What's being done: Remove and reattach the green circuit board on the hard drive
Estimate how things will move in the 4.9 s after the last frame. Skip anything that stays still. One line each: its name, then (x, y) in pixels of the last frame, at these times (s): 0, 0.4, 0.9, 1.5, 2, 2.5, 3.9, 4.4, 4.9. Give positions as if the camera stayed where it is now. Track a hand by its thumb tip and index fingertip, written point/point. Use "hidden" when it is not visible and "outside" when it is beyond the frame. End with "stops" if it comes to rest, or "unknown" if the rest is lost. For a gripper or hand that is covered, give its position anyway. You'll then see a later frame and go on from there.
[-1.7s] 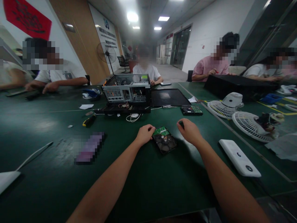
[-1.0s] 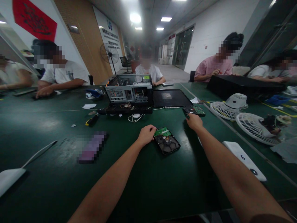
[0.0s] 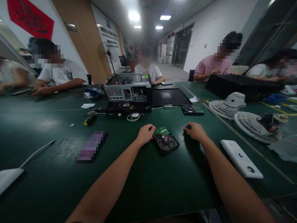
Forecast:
screwdriver with dark green handle: (189, 127) (185, 126) (172, 132) (173, 131) (181, 126) (185, 121) (185, 113) (196, 108) (204, 109)
right hand: (186, 128)/(186, 128) (181, 126)/(183, 127) (169, 133)/(168, 133) (170, 133)/(168, 133) (177, 126)/(176, 126) (181, 123)/(179, 119) (184, 116)/(186, 116) (194, 108)/(197, 107) (203, 108)/(202, 108)

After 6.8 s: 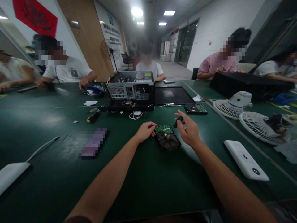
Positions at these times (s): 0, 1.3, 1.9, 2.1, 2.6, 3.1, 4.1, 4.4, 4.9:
right hand: (178, 121)/(177, 111) (177, 122)/(177, 111) (176, 122)/(178, 114) stops

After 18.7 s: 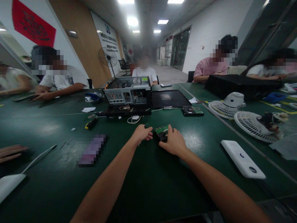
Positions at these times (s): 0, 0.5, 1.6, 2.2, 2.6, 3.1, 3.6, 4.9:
black hard drive: (163, 136) (162, 132) (168, 123) (208, 123) (210, 122) (183, 123) (151, 142) (150, 143)
green circuit board: (161, 129) (162, 125) (163, 114) (202, 116) (193, 121) (193, 121) (193, 121) (189, 122)
screwdriver with dark green handle: (147, 127) (152, 135) (142, 125) (141, 128) (142, 129) (142, 130) (139, 128) (138, 129)
left hand: (154, 127)/(152, 130) (161, 128)/(160, 129) (150, 121)/(151, 122) (148, 123)/(149, 123) (149, 125)/(151, 124) (149, 125)/(151, 124) (145, 121)/(146, 120) (145, 123)/(146, 121)
right hand: (161, 141)/(168, 125) (160, 136)/(169, 122) (178, 118)/(164, 120) (211, 117)/(206, 120) (206, 118)/(205, 120) (187, 117)/(181, 120) (159, 135)/(160, 140) (189, 124)/(189, 123)

